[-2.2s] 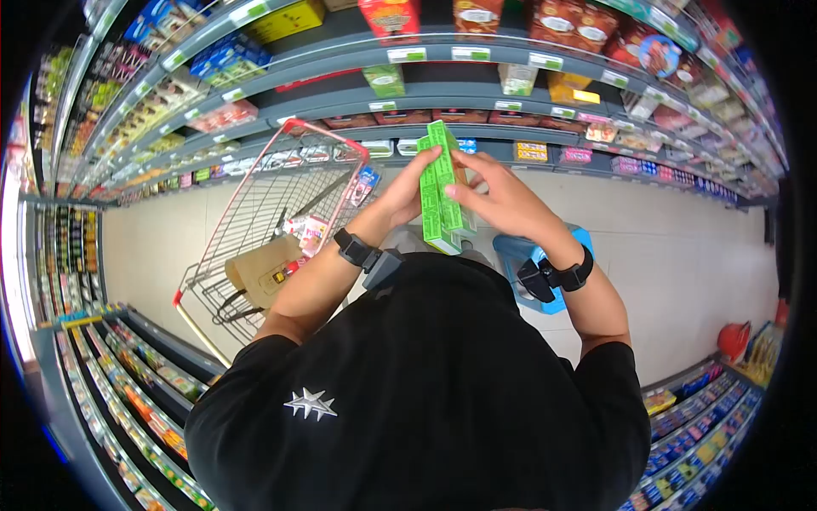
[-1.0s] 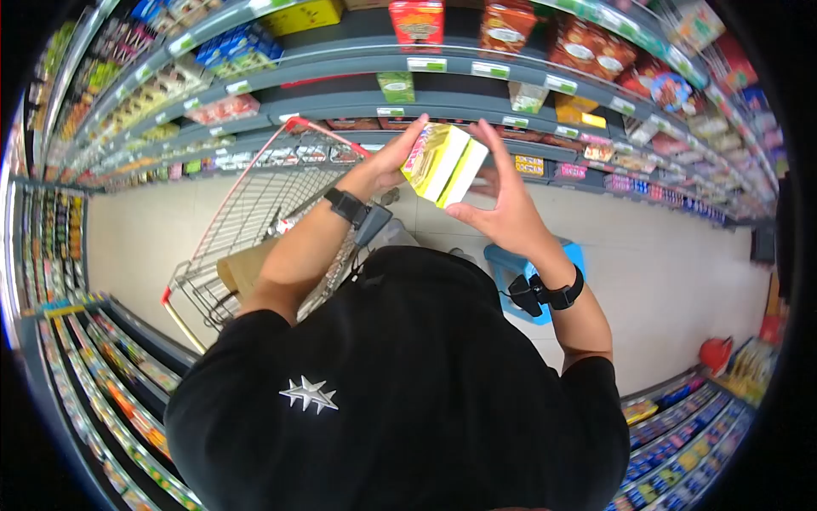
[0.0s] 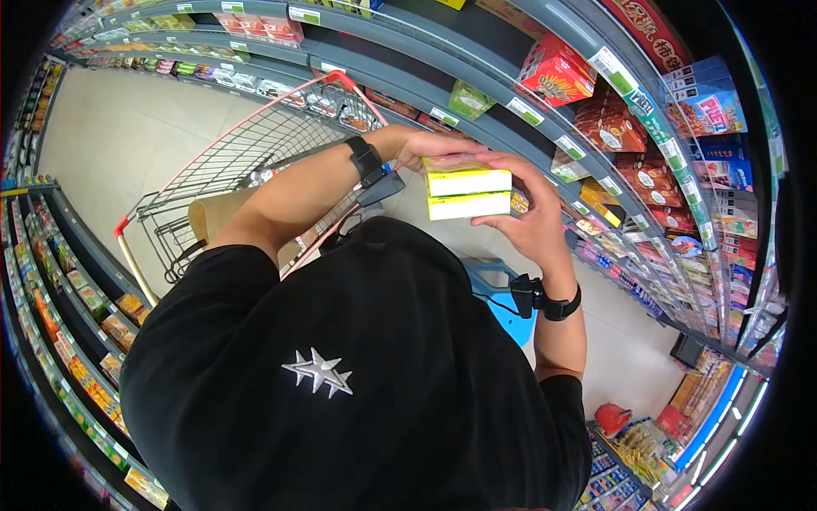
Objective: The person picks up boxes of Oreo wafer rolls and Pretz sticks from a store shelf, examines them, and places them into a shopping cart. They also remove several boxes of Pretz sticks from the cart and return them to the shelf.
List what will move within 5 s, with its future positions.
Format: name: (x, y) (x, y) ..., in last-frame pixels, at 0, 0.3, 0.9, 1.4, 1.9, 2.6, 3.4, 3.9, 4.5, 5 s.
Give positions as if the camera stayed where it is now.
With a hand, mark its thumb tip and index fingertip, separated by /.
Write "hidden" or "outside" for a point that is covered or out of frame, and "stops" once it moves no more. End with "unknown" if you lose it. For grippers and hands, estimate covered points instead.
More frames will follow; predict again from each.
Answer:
pair of green Pretz boxes: (467, 188) (459, 171) (461, 156) (487, 157) (502, 160) (490, 165) (485, 164) stops
left hand: (481, 147)/(483, 175) (476, 134)/(481, 162) (471, 125)/(480, 151) (494, 127)/(502, 152) (516, 131)/(518, 157) (501, 136)/(508, 161) (496, 135)/(501, 159) (498, 135)/(502, 161) (494, 137)/(496, 163) (490, 137)/(495, 163)
right hand: (471, 223)/(492, 165) (464, 197)/(476, 145) (469, 174)/(478, 144) (505, 176)/(515, 150) (519, 182)/(532, 155) (507, 185)/(519, 157) (501, 184)/(511, 157) stops

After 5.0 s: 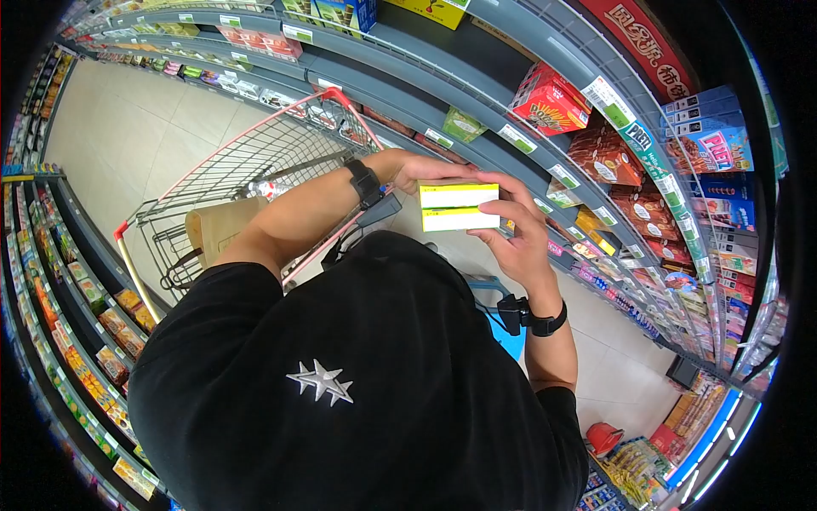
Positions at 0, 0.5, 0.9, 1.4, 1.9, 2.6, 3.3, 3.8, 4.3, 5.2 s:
pair of green Pretz boxes: (460, 206) (459, 205) (459, 205) (490, 181) (498, 167) (513, 162) (675, 42) (662, 47) (647, 91) (657, 50)
left hand: (474, 170)/(479, 195) (474, 171)/(478, 197) (476, 171)/(480, 199) (445, 133)/(456, 153) (493, 130)/(502, 152) (506, 162)/(515, 108) (659, 56)/(655, 7) (667, 44)/(650, 12) (609, 46)/(601, 4) (284, 230)/(285, 228)

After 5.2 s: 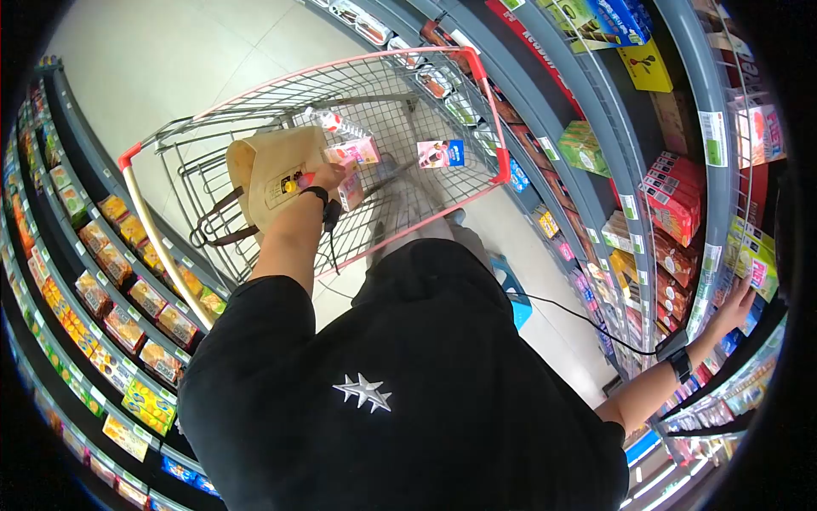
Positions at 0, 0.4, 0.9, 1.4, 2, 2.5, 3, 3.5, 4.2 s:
pink Pretz box: (349, 192) (352, 192) (351, 176) (495, 164) (531, 314) (479, 255) (560, 258) (562, 216) (556, 207)
pair of pink Pretz boxes: (758, 134) (758, 134) (758, 134) (758, 134) (757, 133) hidden (599, 273) (563, 270) (554, 259)
left hand: (343, 176)/(343, 173) (355, 180)/(351, 179) (364, 164)/(359, 161) (473, 174)/(464, 170) (529, 302)/(512, 301) (484, 236)/(482, 171) (593, 220)/(600, 186) (575, 195)/(582, 198) (567, 186)/(574, 202)
right hand: (748, 281)/(750, 275) (740, 304)/(744, 303) (715, 346)/(719, 342) (677, 301)/(687, 296) (763, 141)/(754, 126) unknown

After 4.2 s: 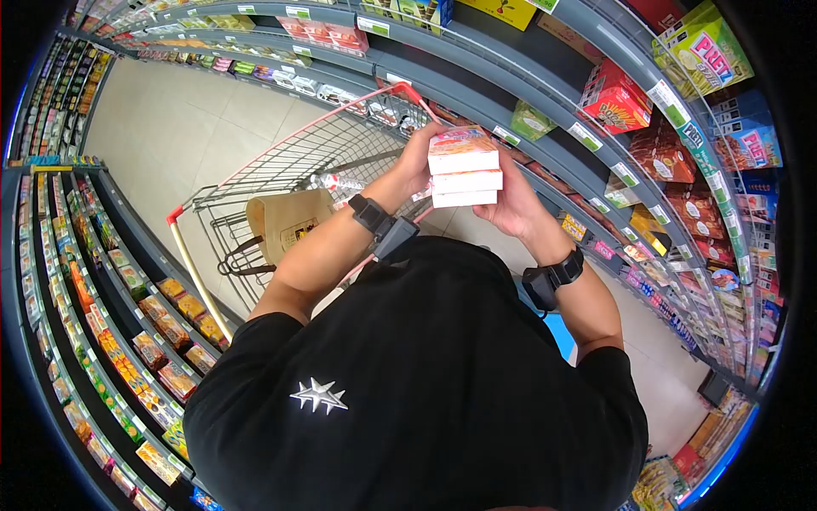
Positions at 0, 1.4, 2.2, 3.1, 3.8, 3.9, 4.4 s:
pink Pretz box: (462, 151) (519, 72) outside outside stops
pair of pink Pretz boxes: (466, 188) outside hidden hidden hidden hidden hidden
left hand: (446, 123)/(471, 137) (495, 69)/outside outside outside (425, 183)/(418, 178) (429, 188)/(426, 183) (426, 197)/(422, 194)
right hand: (500, 141)/(465, 155) (532, 94)/(551, 18) outside outside (495, 242)/(494, 236) (498, 245)/(498, 241) (539, 250)/(538, 246)

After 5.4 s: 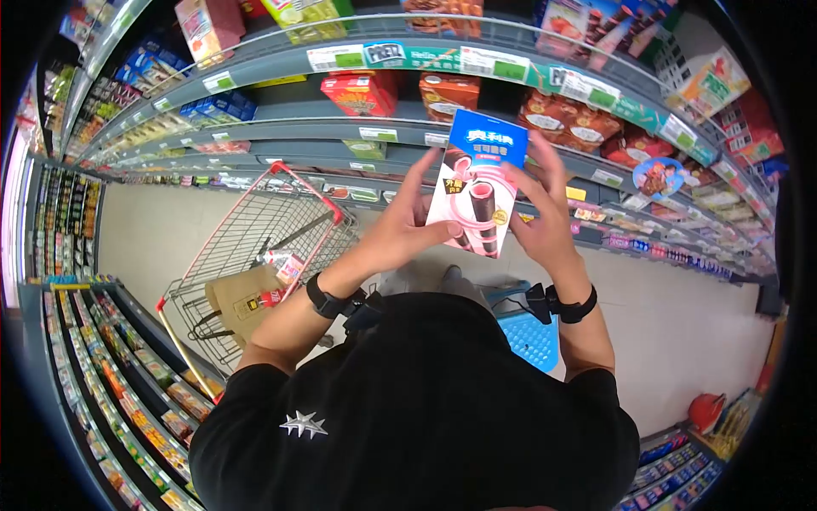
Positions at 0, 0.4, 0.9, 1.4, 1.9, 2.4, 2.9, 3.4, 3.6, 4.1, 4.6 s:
blue and pink Oreo wafer roll box: (477, 183) (520, 215) (497, 229) (423, 312) (409, 279) (394, 245) (398, 257) (417, 251) (425, 238) (402, 249) (433, 249)
blue and pink Oreo wafer roll box: (645, 18) (645, 18) (645, 18) (646, 16) (648, 24) (735, 84) (509, 189) (441, 196) (440, 189) (449, 219) (479, 220)
left hand: (456, 221)/(449, 165) (484, 204)/(503, 189) (470, 183)/(494, 179) (384, 210)/(415, 203) (359, 206)/(390, 193) (368, 183)/(395, 174) (400, 180)/(429, 181) (398, 183)/(435, 180) (399, 181)/(436, 178) (413, 185)/(446, 186) (440, 205)/(457, 155)
right hand: (507, 202)/(507, 163) (537, 230)/(534, 197) (539, 237)/(529, 204) outside (669, 6)/outside unknown

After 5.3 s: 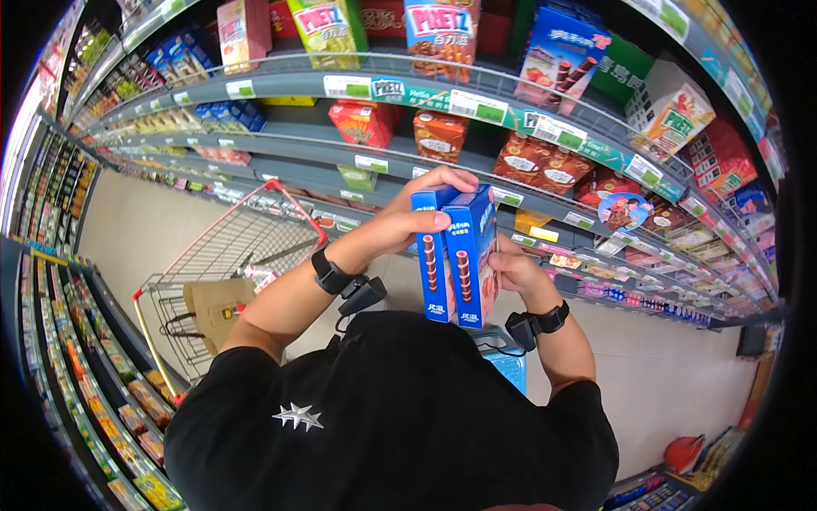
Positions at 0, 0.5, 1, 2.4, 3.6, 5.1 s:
blue and pink Oreo wafer roll box: (434, 255) (595, 121) (680, 72) (631, 46) hidden hidden
blue and pink Oreo wafer roll box: (470, 257) (584, 175) (673, 102) (616, 88) (607, 84) hidden
pink Pretz box: (264, 280) hidden hidden hidden hidden (242, 279)
left hand: (447, 219)/(473, 187) (577, 180)/(569, 99) (672, 93)/(684, 40) (627, 62)/(615, 19) (597, 74)/(593, 19) (256, 297)/(260, 299)
right hand: (494, 256)/(455, 234) (566, 191)/(586, 155) (653, 114)/(687, 88) (660, 64)/(630, 67) (659, 103)/(662, 94) (263, 280)/(264, 278)

